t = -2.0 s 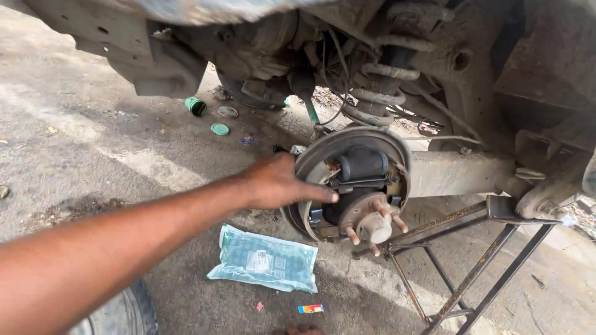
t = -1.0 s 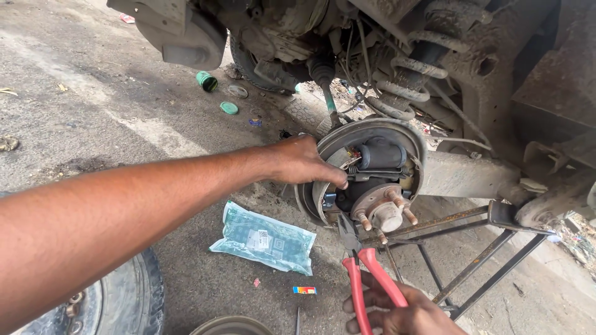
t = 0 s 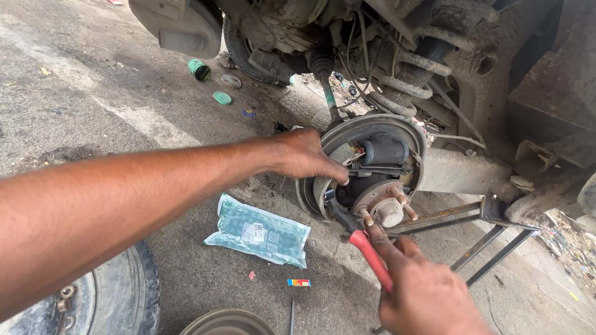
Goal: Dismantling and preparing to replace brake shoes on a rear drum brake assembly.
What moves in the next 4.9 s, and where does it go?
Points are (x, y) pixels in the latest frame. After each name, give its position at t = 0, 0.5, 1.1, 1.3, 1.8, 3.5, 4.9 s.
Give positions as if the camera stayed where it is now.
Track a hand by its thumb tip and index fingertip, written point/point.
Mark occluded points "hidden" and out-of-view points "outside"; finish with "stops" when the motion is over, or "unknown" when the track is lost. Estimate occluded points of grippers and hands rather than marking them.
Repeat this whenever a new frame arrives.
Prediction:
red-handled pliers: (359, 240) (381, 290) (410, 242) (413, 238) (410, 242) outside outside
curved brake shoe with brass-colored web: (413, 171) (413, 171) (413, 171) (413, 171) (413, 171) (413, 171) (420, 200)
left hand: (342, 183)/(329, 179) (340, 187)/(318, 178) (333, 182)/(304, 169) (338, 180)/(314, 167) (340, 183)/(316, 167) (316, 192)/(290, 175) (328, 222)/(309, 215)
right hand: (387, 283)/(370, 225) (423, 326)/(413, 299) (437, 277)/(421, 264) (439, 273)/(424, 260) (434, 269)/(425, 259) (356, 318)/(364, 285) (393, 239)/(392, 207)

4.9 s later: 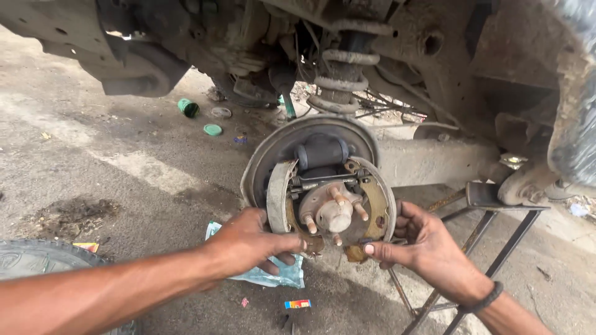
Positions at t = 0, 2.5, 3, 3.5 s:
curved brake shoe with grey lining: (279, 203) outside outside outside
curved brake shoe with brass-colored web: (380, 205) hidden hidden outside
brake adjuster strut with ratchet lever: (323, 183) outside outside outside
thin wire return spring: (322, 178) outside hidden hidden
left hand: (294, 242)/(280, 237) outside outside outside

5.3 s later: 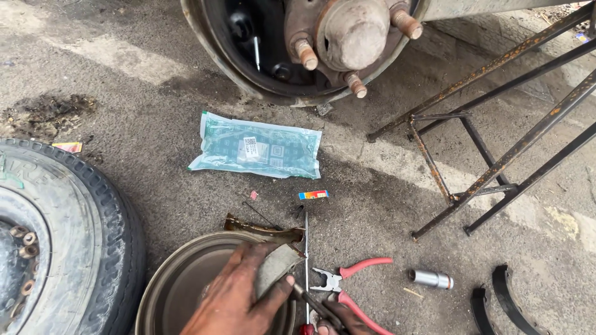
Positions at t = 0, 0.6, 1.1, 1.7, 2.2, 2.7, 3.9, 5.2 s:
curved brake shoe with grey lining: (276, 270) hidden hidden (255, 318) (228, 289) (228, 289) hidden hidden
brake adjuster strut with ratchet lever: (319, 309) (324, 280) (312, 289) (369, 269) (355, 288) (317, 301) (362, 222) (482, 52)
left hand: (289, 281)/(277, 241) (305, 300)/(295, 322) unknown

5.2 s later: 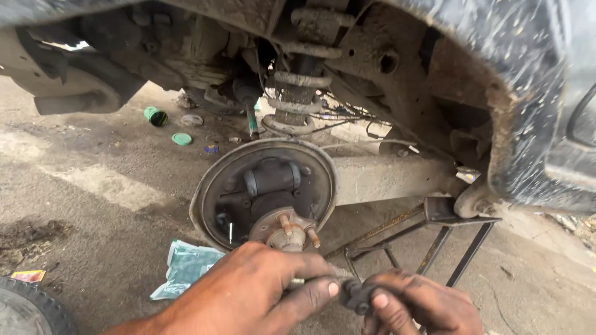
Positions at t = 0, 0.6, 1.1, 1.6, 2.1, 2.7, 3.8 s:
brake adjuster strut with ratchet lever: (345, 287) (304, 286) (312, 289) (296, 308) (299, 300) (308, 299) (314, 272)
left hand: (331, 290)/(330, 287) (283, 266)/(278, 254) (292, 274)/(295, 291) (286, 301)/(282, 297) (284, 290)/(282, 304) (279, 294)/(281, 296) (284, 269)/(290, 265)
right hand: (376, 297)/(370, 287) (350, 299)/(333, 277) (343, 323)/(353, 299) (334, 314)/(335, 303) outside/(349, 320) (348, 329)/(356, 296) (360, 259)/(352, 255)

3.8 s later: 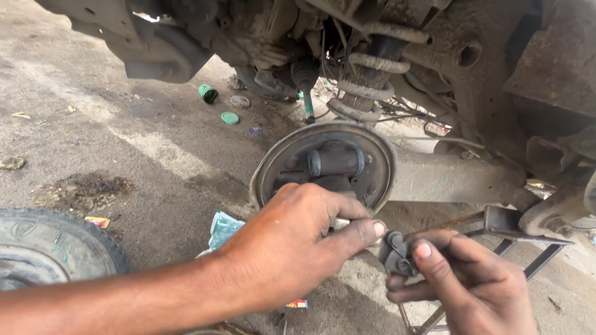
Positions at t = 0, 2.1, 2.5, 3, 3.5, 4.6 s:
brake adjuster strut with ratchet lever: (386, 249) (342, 204) (380, 228) (391, 248) (387, 242) (365, 255)
left hand: (385, 234)/(379, 235) (304, 189)/(305, 180) (361, 229)/(363, 204) (371, 257)/(380, 225) (367, 252)/(378, 219) (344, 273)/(354, 240)

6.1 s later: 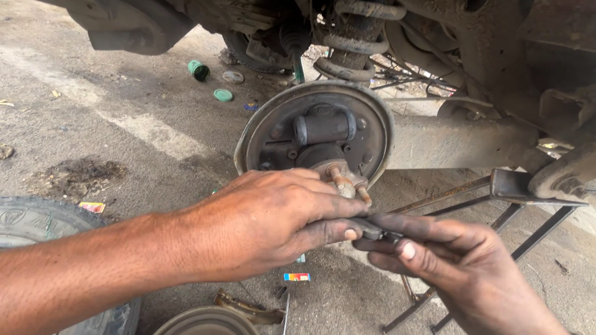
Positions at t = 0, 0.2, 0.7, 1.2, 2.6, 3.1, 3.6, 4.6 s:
brake adjuster strut with ratchet lever: (367, 231) (367, 241) (373, 224) (363, 211) (364, 226) (357, 224) (360, 214) (376, 220)
left hand: (346, 244)/(356, 214) (350, 249)/(362, 216) (356, 229)/(357, 220) (347, 187)/(355, 220) (348, 201)/(361, 218) (346, 201)/(342, 229) (342, 212)/(353, 212) (351, 213)/(366, 206)
right hand: (406, 247)/(382, 225) (397, 258)/(382, 235) (411, 224)/(386, 208) (377, 254)/(393, 187) (375, 265)/(390, 210) (358, 268)/(372, 201) (366, 237)/(375, 198) (374, 250)/(397, 182)

